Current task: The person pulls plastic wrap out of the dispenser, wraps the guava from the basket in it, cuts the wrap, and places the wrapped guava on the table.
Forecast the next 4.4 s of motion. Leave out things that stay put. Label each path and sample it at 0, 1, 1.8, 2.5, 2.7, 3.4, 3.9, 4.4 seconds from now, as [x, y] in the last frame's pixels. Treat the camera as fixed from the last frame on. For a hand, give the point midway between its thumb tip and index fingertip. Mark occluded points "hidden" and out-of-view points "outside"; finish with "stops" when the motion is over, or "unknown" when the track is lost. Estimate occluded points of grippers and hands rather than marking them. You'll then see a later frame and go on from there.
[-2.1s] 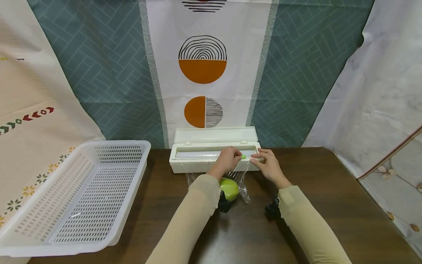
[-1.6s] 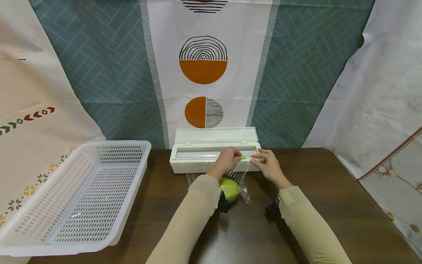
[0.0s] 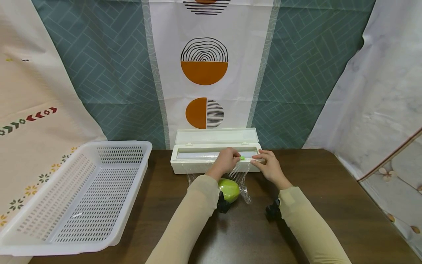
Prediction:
small green slide cutter: [242, 158] [240, 158] [238, 159] [237, 158] [236, 158] [234, 158] stops
left hand: [239, 158] [236, 158] [235, 158] [233, 158] [233, 158] [231, 158] stops

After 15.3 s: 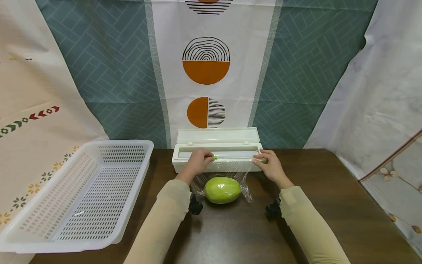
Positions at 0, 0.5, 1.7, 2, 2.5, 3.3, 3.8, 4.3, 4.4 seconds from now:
small green slide cutter: [216, 157] [214, 158] [210, 157] [210, 158] [208, 158] [207, 157] [205, 157] stops
left hand: [213, 158] [211, 158] [207, 159] [206, 159] [205, 159] [203, 159] stops

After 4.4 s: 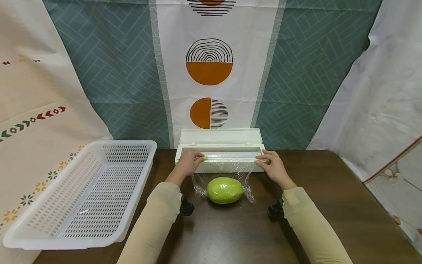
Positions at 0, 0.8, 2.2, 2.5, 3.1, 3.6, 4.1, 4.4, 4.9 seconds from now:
left hand: [203, 158] [201, 158] [198, 158] [198, 158] [197, 158] [197, 159] [196, 159] [196, 159] [193, 159]

